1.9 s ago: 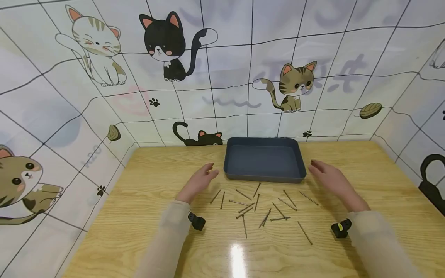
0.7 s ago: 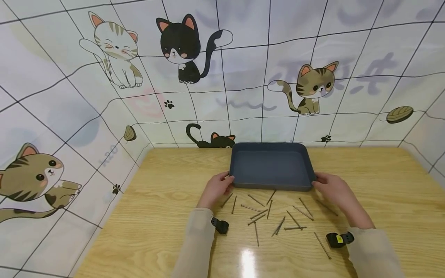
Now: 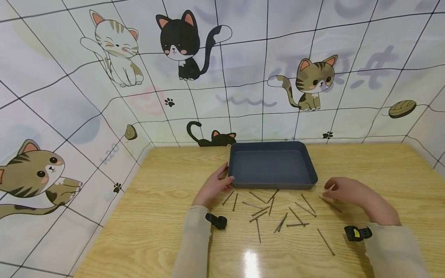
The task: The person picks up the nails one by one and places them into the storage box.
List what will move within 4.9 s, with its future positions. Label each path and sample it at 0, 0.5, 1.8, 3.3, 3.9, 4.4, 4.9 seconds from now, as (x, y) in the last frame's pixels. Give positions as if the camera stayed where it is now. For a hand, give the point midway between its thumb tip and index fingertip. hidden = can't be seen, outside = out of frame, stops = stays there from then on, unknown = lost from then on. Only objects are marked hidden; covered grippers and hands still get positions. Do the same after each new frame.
long metal nail: (331, 204) (330, 201) (314, 182) (280, 162) (279, 165) (281, 164) (289, 165)
right hand: (327, 192) (330, 197) (312, 176) (287, 163) (288, 171) (288, 168) (296, 176)

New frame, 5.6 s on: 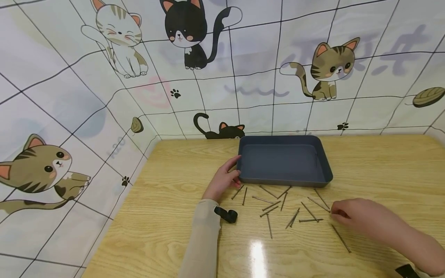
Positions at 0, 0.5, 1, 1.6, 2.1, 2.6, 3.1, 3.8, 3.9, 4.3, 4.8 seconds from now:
long metal nail: (341, 239) (339, 233) (338, 232) (329, 200) (306, 160) (294, 134) (293, 144) (296, 149) (295, 151) (291, 153) (289, 155)
right hand: (335, 222) (344, 238) (346, 236) (330, 203) (307, 164) (298, 137) (297, 143) (299, 149) (298, 150) (293, 153) (292, 157)

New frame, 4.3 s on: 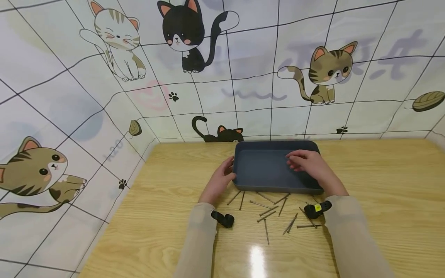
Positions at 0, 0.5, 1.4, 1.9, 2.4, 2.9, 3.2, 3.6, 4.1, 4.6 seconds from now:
right hand: (291, 156) (290, 161) (293, 163) (293, 166) (293, 168) (295, 160) (302, 163) (311, 176) (316, 201) (312, 210)

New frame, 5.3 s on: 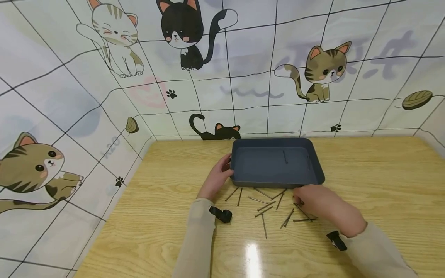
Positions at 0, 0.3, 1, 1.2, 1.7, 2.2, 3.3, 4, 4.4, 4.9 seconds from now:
long metal nail: (298, 200) (297, 198) (298, 197) (296, 195) (288, 185) (291, 160) (297, 159) (296, 163) (294, 166) (294, 169)
right hand: (302, 206) (300, 203) (303, 201) (299, 198) (287, 184) (292, 159) (302, 160) (297, 169) (297, 175) (297, 177)

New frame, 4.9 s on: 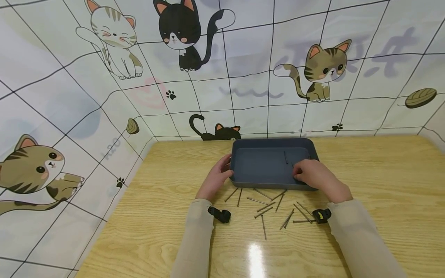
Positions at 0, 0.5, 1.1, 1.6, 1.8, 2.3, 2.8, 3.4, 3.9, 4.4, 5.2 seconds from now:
long metal nail: (305, 209) (305, 209) (305, 209) (305, 209) (305, 209) (295, 200) (290, 201) (291, 199) (295, 190) (288, 168) (289, 165)
right hand: (297, 178) (296, 175) (295, 182) (306, 197) (305, 202) (301, 208) (294, 205) (296, 203) (295, 188) (291, 165) (292, 167)

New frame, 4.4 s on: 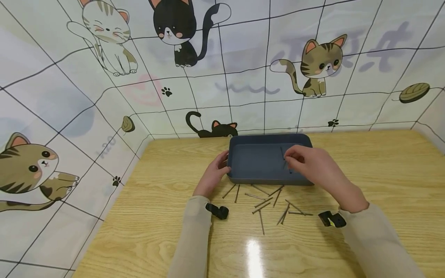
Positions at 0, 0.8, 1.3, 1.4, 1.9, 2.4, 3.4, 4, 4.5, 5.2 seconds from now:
right hand: (288, 160) (289, 163) (289, 170) (289, 172) (290, 175) (291, 175) (289, 172) (294, 190) (297, 201) (289, 204)

